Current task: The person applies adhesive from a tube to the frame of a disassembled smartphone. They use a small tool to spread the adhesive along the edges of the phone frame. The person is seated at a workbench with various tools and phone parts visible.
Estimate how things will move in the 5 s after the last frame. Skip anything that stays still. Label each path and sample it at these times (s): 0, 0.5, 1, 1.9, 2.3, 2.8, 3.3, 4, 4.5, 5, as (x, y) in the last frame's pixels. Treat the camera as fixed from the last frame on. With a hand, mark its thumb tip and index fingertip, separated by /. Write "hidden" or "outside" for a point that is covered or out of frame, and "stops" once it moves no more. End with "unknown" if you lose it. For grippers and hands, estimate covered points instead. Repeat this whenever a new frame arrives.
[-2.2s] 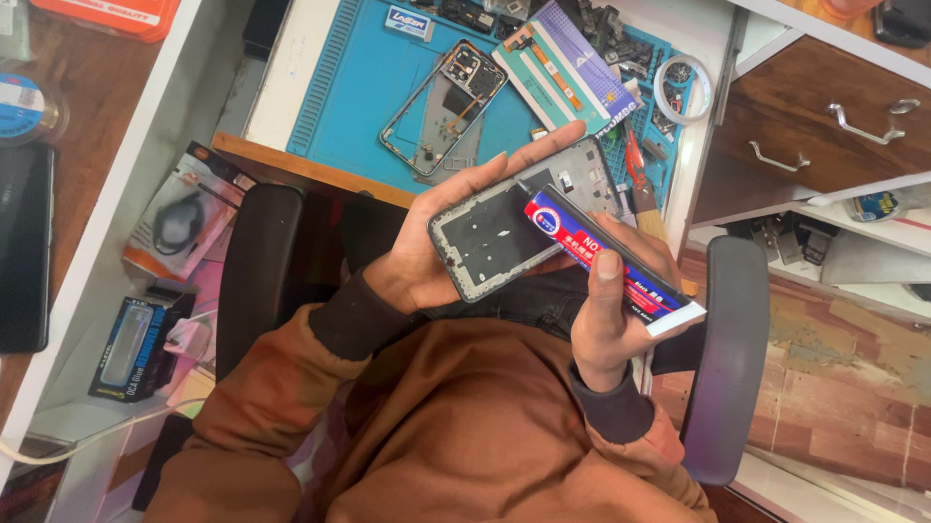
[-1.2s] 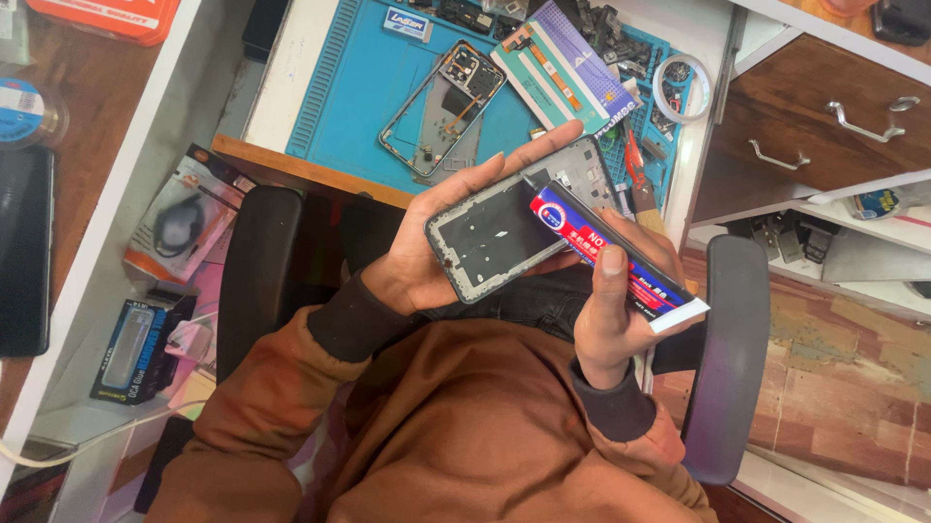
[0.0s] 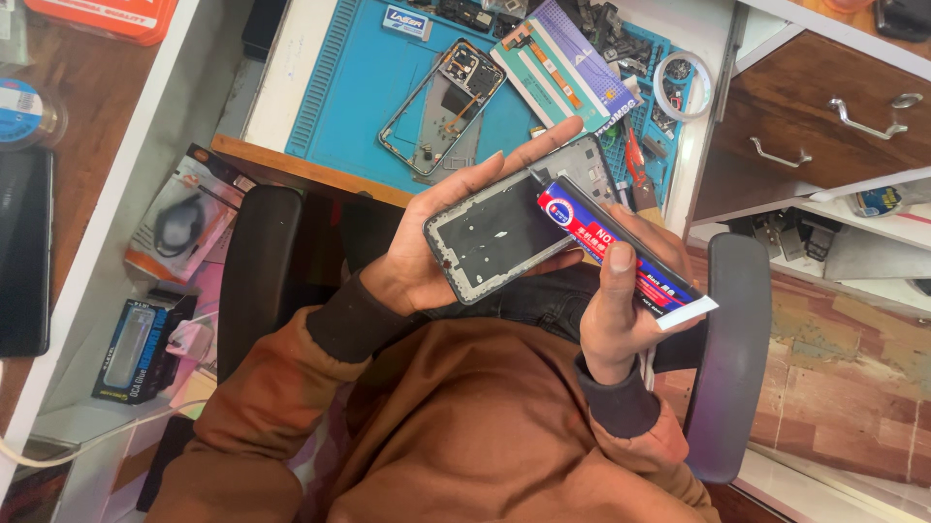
red and blue adhesive tube: (620, 253) (621, 250) (631, 248) (629, 251) (629, 252) (637, 247) (639, 247) stops
right hand: (618, 243)/(628, 212) (620, 242)/(630, 211) (628, 239)/(638, 208) (628, 243)/(638, 212) (628, 242)/(637, 212) (636, 237)/(644, 208) (637, 236)/(645, 206) (644, 234)/(652, 205) stops

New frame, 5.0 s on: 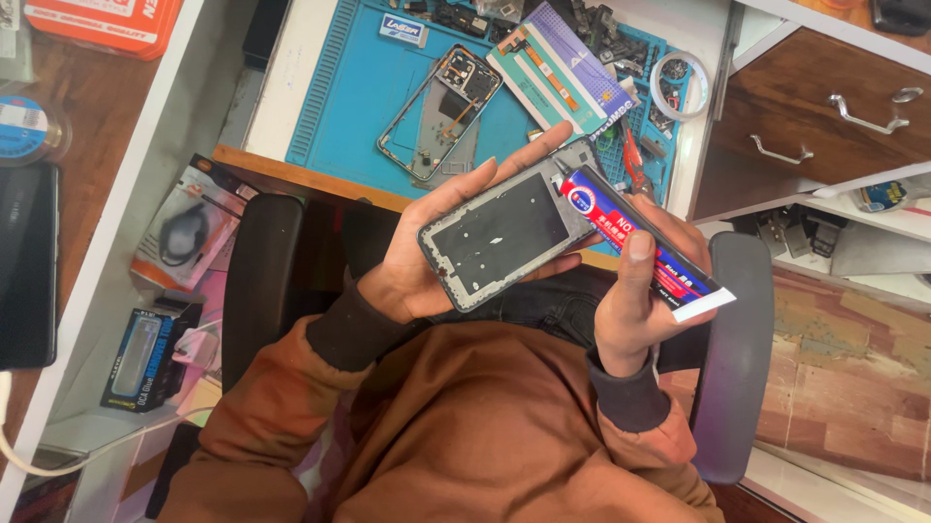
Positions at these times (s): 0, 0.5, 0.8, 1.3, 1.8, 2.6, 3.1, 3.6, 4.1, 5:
red and blue adhesive tube: (640, 244) (646, 241) (649, 240) (648, 239) (650, 238) (654, 238) (656, 235) (689, 224) (677, 237) (657, 242)
left hand: (488, 154)/(564, 125) (490, 154)/(567, 127) (492, 157)/(567, 127) (493, 156)/(567, 126) (494, 156)/(568, 127) (492, 157)/(568, 131) (491, 158)/(567, 128) (493, 215)/(569, 144) (488, 167)/(560, 137) (492, 174)/(562, 140)
right hand: (639, 234)/(649, 203) (645, 230)/(652, 201) (648, 229)/(659, 200) (648, 227)/(658, 199) (651, 226)/(662, 198) (658, 225)/(668, 198) (656, 221)/(669, 195) (713, 222)/(698, 195) (689, 239)/(697, 211) (661, 234)/(673, 207)

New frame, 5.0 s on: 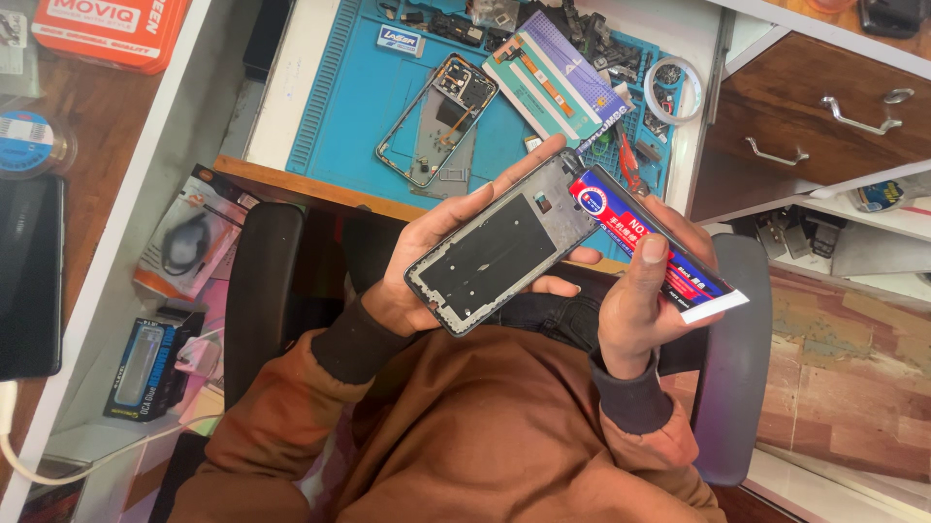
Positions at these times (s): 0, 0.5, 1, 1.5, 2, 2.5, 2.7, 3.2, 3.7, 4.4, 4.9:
grey and black phone frame: (505, 243) (504, 243) (505, 243) (504, 242) (503, 242) (503, 242) (502, 242) (502, 242) (499, 238) (486, 241) (508, 255)
red and blue adhesive tube: (652, 244) (651, 244) (656, 243) (654, 240) (653, 240) (656, 246) (654, 246) (654, 251) (652, 253) (681, 243) (578, 268)
left hand: (487, 181)/(556, 146) (487, 182)/(560, 141) (486, 186)/(559, 142) (486, 185)/(559, 138) (485, 186)/(558, 139) (486, 187)/(555, 140) (484, 194)/(555, 139) (483, 198)/(556, 139) (485, 194)/(553, 135) (469, 212)/(480, 108) (437, 187)/(505, 137)
right hand: (655, 237)/(667, 210) (656, 238)/(666, 211) (660, 240)/(671, 208) (655, 236)/(668, 208) (655, 234)/(668, 207) (659, 237)/(669, 211) (656, 240)/(668, 213) (654, 245)/(667, 215) (652, 246)/(666, 219) (707, 243)/(687, 214) (566, 275)/(599, 222)

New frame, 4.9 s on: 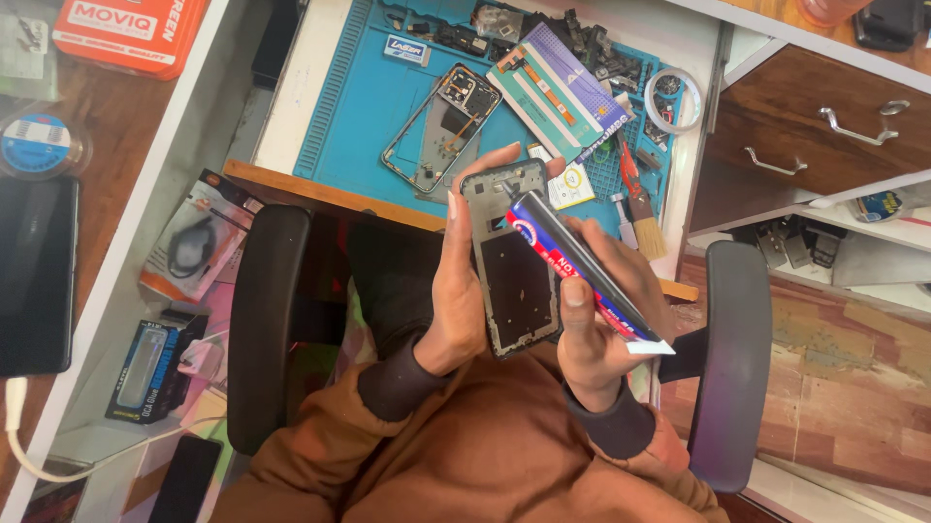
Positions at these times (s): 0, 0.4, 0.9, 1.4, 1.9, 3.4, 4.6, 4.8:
grey and black phone frame: (512, 259) (519, 262) (521, 263) (522, 262) (524, 263) (524, 261) (523, 240) (524, 233)
red and blue adhesive tube: (580, 272) (575, 275) (577, 275) (583, 274) (585, 277) (593, 277) (608, 237) (600, 230)
left hand: (443, 192)/(510, 144) (454, 199)/(521, 155) (459, 201)/(525, 158) (459, 202)/(523, 156) (458, 203)/(523, 157) (455, 204)/(529, 147) (454, 178)/(523, 131) (456, 169)/(526, 122)
right hand: (569, 278)/(600, 227) (561, 282)/(588, 233) (565, 283)/(590, 235) (574, 280)/(595, 234) (577, 282)/(599, 238) (590, 279)/(610, 236) (605, 229)/(613, 198) (597, 219)/(606, 187)

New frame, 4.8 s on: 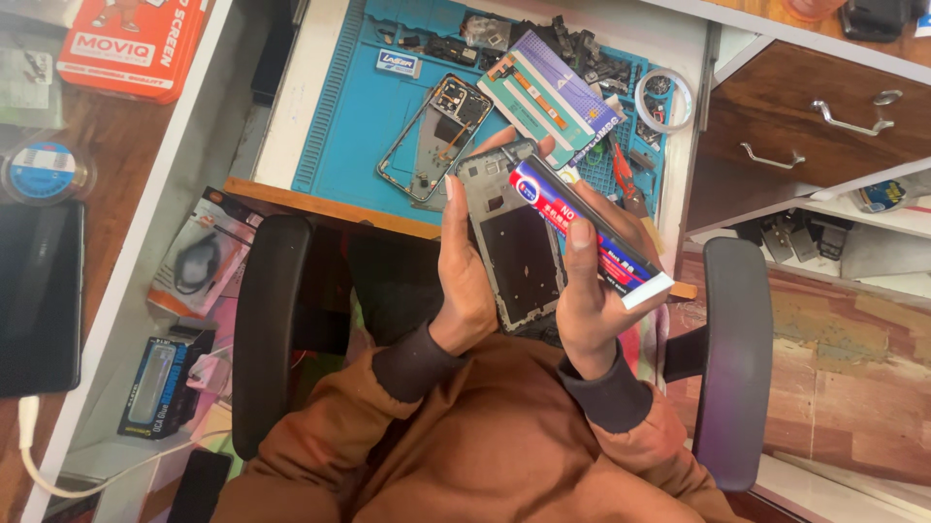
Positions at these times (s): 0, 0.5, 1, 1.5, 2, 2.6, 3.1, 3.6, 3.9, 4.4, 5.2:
grey and black phone frame: (512, 237) (500, 210) (495, 213) (494, 213) (495, 213) (496, 215) (496, 215) (496, 216) (496, 217) (495, 217) (497, 210)
red and blue adhesive tube: (585, 231) (581, 199) (569, 202) (574, 204) (573, 207) (580, 207) (584, 207) (583, 208) (583, 209) (581, 211) (599, 198)
left hand: (443, 178)/(510, 130) (434, 146)/(502, 105) (431, 154)/(494, 109) (432, 153)/(496, 107) (431, 155)/(495, 110) (430, 156)/(494, 111) (431, 157)/(493, 112) (431, 158)/(493, 115) (432, 161)/(492, 116) (431, 161)/(493, 116) (423, 179)/(465, 119)
right hand: (581, 220)/(589, 190) (575, 187)/(579, 161) (567, 193)/(571, 168) (570, 196)/(577, 169) (570, 199)/(579, 173) (576, 197)/(582, 172) (580, 199)/(585, 172) (580, 197)/(587, 173) (580, 199)/(587, 174) (578, 199)/(586, 176) (627, 204)/(593, 174)

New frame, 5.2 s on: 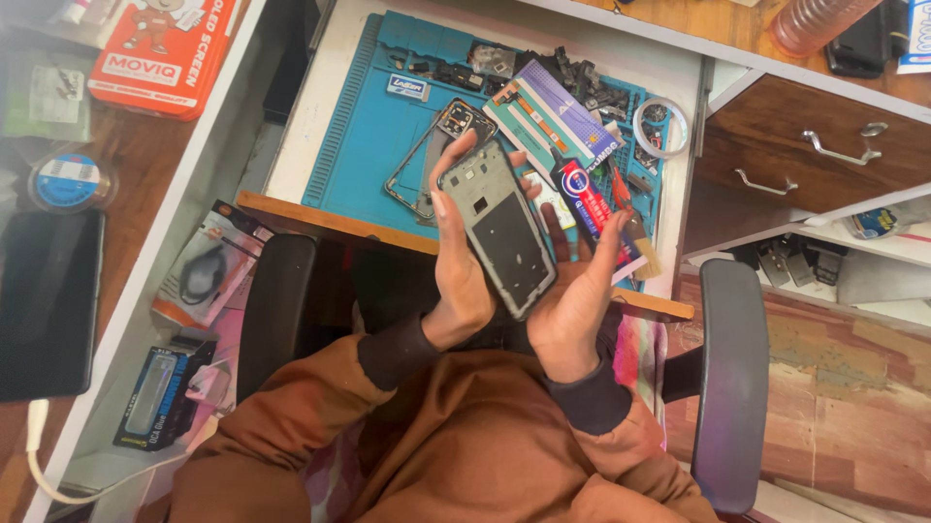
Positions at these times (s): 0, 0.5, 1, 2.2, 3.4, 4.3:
grey and black phone frame: (499, 228) (543, 243) (524, 241) (503, 239) stops
red and blue adhesive tube: (596, 218) (658, 194) (655, 190) (525, 285) stops
left hand: (430, 199)/(469, 143) (444, 252)/(511, 150) (500, 178)/(577, 159) (476, 197)/(531, 159) stops
right hand: (623, 224)/(591, 195) (700, 209)/(650, 168) (701, 207)/(633, 174) (515, 292)/(528, 248) (503, 301)/(515, 261) (508, 295)/(517, 256)

